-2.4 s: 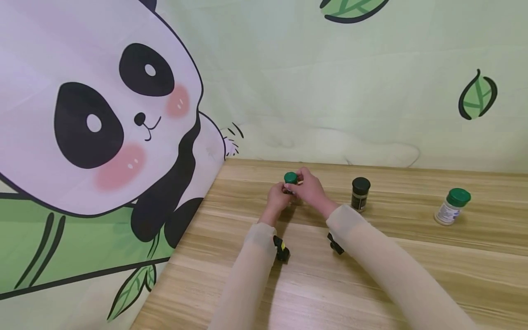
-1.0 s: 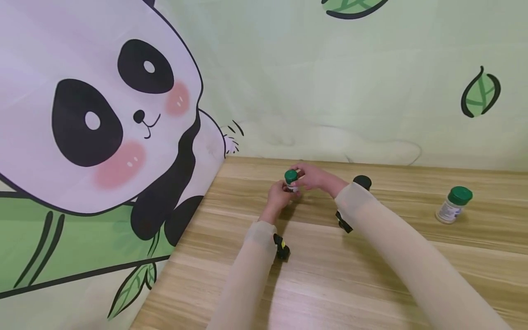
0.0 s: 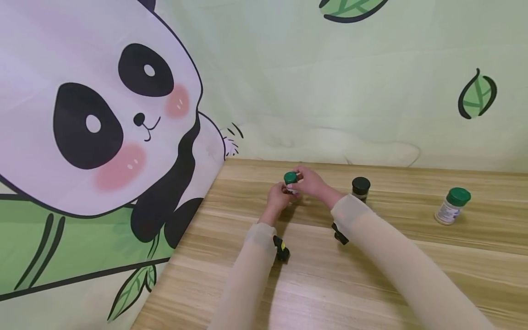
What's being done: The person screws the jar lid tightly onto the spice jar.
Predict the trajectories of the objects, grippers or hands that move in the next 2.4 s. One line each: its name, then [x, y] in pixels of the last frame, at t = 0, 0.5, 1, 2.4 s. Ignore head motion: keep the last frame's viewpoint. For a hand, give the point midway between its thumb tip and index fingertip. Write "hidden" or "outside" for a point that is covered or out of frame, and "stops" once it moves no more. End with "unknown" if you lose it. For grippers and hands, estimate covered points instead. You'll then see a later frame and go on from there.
right hand: [285, 179] [285, 179] [286, 178] [307, 196]

